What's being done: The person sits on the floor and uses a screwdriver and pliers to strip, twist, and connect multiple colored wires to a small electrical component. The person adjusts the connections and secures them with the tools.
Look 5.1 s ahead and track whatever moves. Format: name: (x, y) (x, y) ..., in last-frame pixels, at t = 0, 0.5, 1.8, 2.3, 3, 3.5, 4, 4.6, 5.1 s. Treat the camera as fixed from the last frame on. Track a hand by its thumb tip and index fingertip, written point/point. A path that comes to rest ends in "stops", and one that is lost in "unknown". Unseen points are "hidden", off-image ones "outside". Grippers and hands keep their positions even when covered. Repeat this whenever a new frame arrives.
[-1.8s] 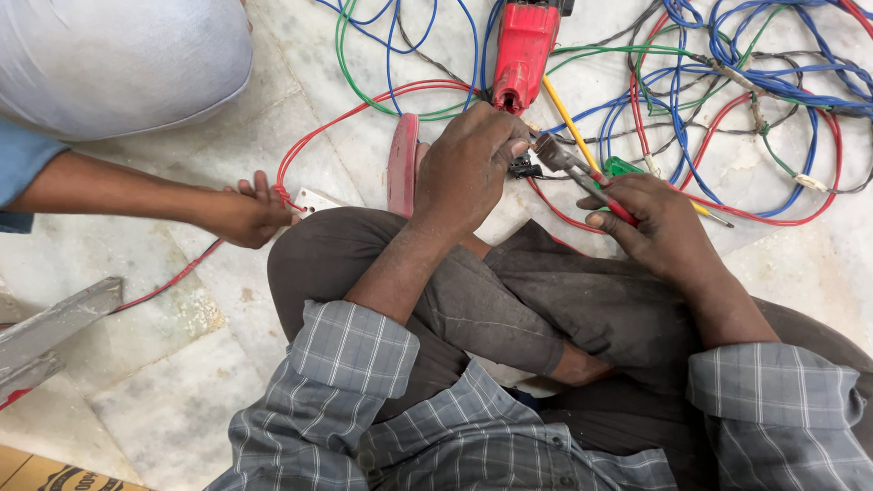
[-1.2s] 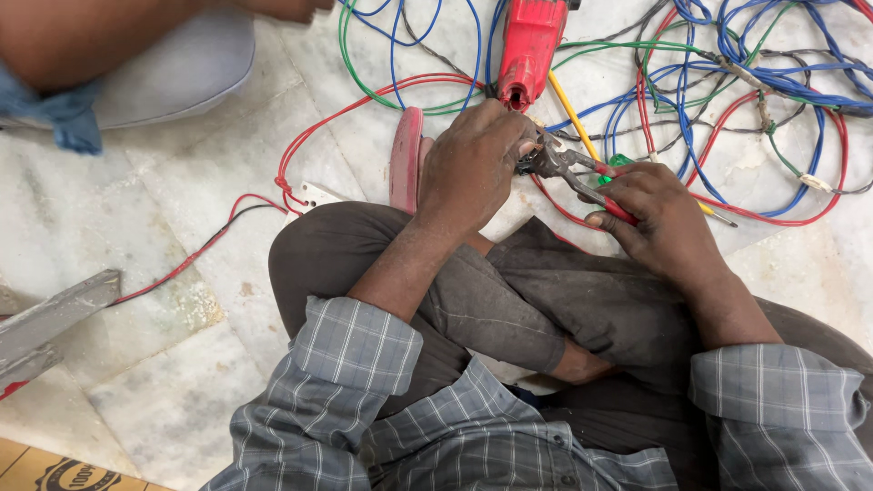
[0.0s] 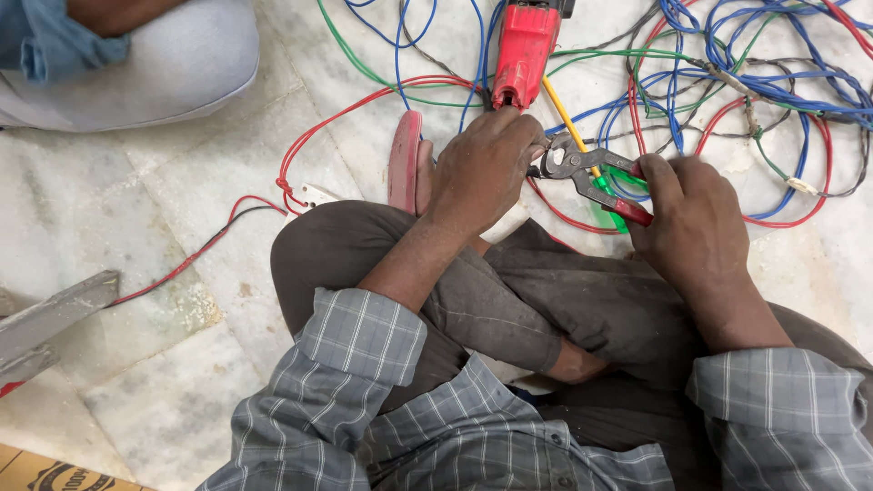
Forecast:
red-handled pincer pliers: (589, 175) (583, 179) (657, 199) (648, 189) (632, 179) (684, 211) (673, 209) (632, 205) (643, 193)
short blue lead wire: (544, 147) (542, 142) (593, 159) (603, 157) (604, 145) hidden hidden (603, 167) (608, 167)
left hand: (536, 151)/(533, 142) (536, 149)/(536, 145) (573, 153)/(571, 148) (596, 146)/(590, 147) (603, 144)/(592, 141) (656, 159)/(649, 153) (637, 156)/(651, 144) (602, 158)/(596, 157) (610, 162)/(603, 159)
right hand: (628, 215)/(640, 165) (606, 218)/(621, 188) (654, 262)/(663, 250) (655, 248)/(677, 219) (651, 241)/(672, 216) (697, 245)/(733, 213) (665, 251)/(683, 235) (647, 255)/(665, 248) (668, 245)/(680, 224)

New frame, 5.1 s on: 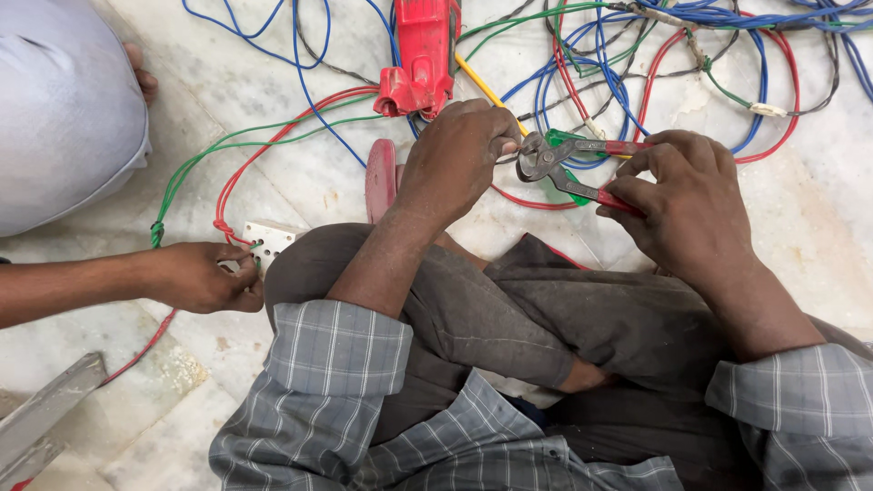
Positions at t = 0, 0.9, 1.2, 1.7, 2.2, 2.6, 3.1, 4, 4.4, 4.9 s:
right hand: (605, 214)/(612, 190) (607, 221)/(618, 194) (597, 210)/(618, 157) (604, 190)/(623, 167) (608, 173)/(634, 165) (578, 214)/(594, 204) (588, 220)/(602, 198) (621, 183)/(625, 162) (621, 178)/(640, 146) (572, 211)/(583, 217)

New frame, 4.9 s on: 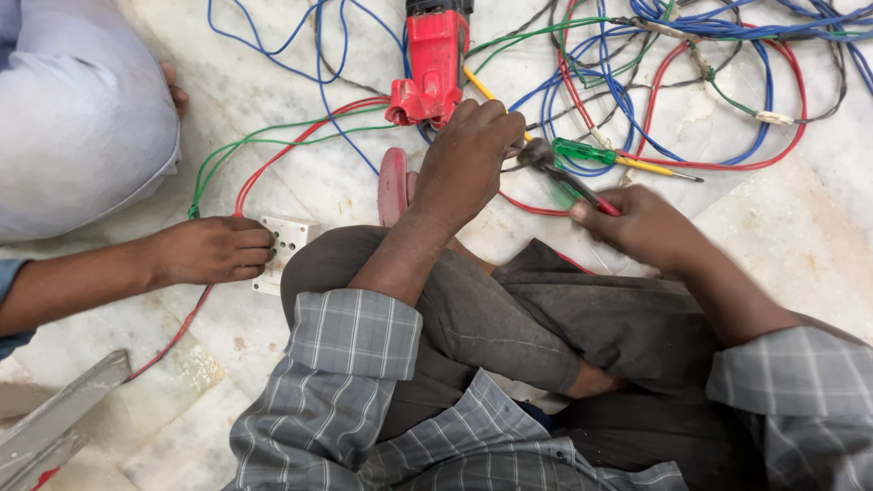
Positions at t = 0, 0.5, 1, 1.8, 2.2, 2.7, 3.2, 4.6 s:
red-handled pincer pliers: (562, 175) (601, 138) (578, 149) (627, 135) (572, 99) (571, 93) (583, 93) (580, 95)
short blue lead wire: (520, 147) (516, 129) (518, 132) (538, 144) (541, 155) stops
left hand: (510, 142)/(512, 138) (501, 133)/(508, 122) (504, 132)/(507, 126) (526, 149)/(534, 136) (537, 162)/(537, 135) (531, 156)/(534, 157) (534, 158)/(530, 154) (531, 155)/(527, 154)
right hand: (576, 214)/(589, 220) (613, 193)/(641, 168) (610, 202)/(620, 180) (614, 205)/(618, 198) (555, 154)/(552, 158) (551, 162)/(553, 157) (567, 158)/(565, 159) (558, 160)/(556, 155)

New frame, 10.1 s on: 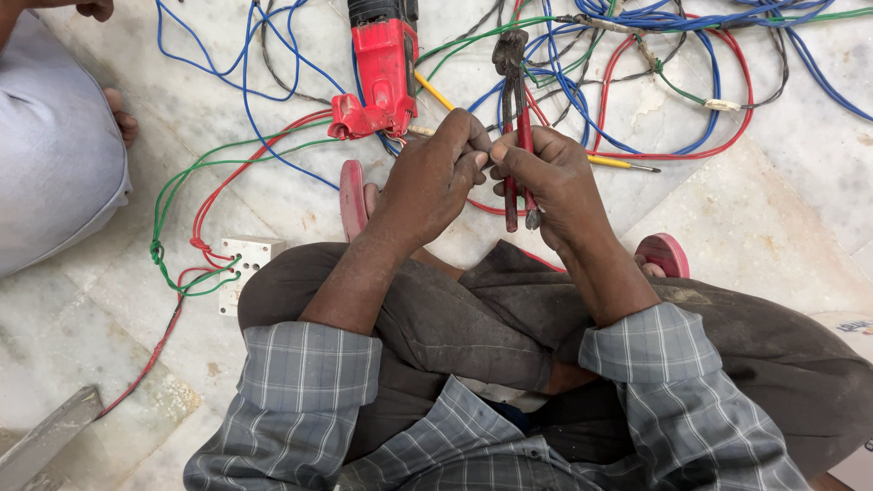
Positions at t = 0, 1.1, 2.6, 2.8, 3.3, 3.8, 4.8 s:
red-handled pincer pliers: (514, 105) (506, 119) (495, 100) (503, 94) (511, 91) (561, 124) (530, 169)
short blue lead wire: (488, 153) (499, 158) (481, 170) (481, 164) (487, 149) (468, 132) (462, 130)
left hand: (482, 155)/(481, 147) (497, 156)/(490, 154) (473, 150)/(477, 150) (476, 149)/(472, 145) (481, 155)/(475, 147) (452, 138)/(455, 130) (452, 132)/(448, 128)
right hand: (502, 150)/(497, 153) (517, 151)/(507, 163) (490, 163)/(496, 169) (492, 162)/(495, 165) (497, 154)/(496, 158) (576, 203)/(569, 184) (551, 229)/(542, 217)

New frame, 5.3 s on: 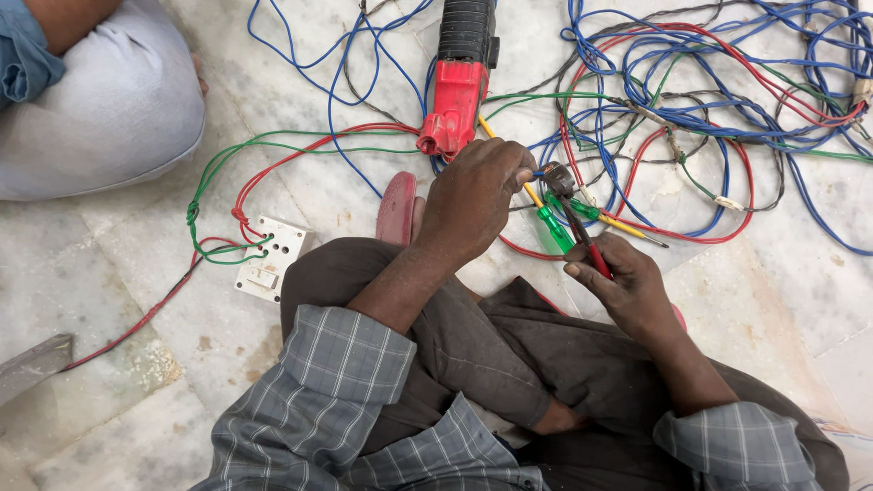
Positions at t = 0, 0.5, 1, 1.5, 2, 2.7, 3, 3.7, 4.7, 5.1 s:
right hand: (567, 269)/(575, 258) (562, 251)/(560, 240) (564, 250)/(593, 254) (566, 260)/(569, 279) (568, 265)/(577, 269) (572, 247)/(594, 247) (576, 252)/(578, 265) (574, 243)/(559, 277) (570, 248)/(588, 246) (583, 249)/(576, 273)

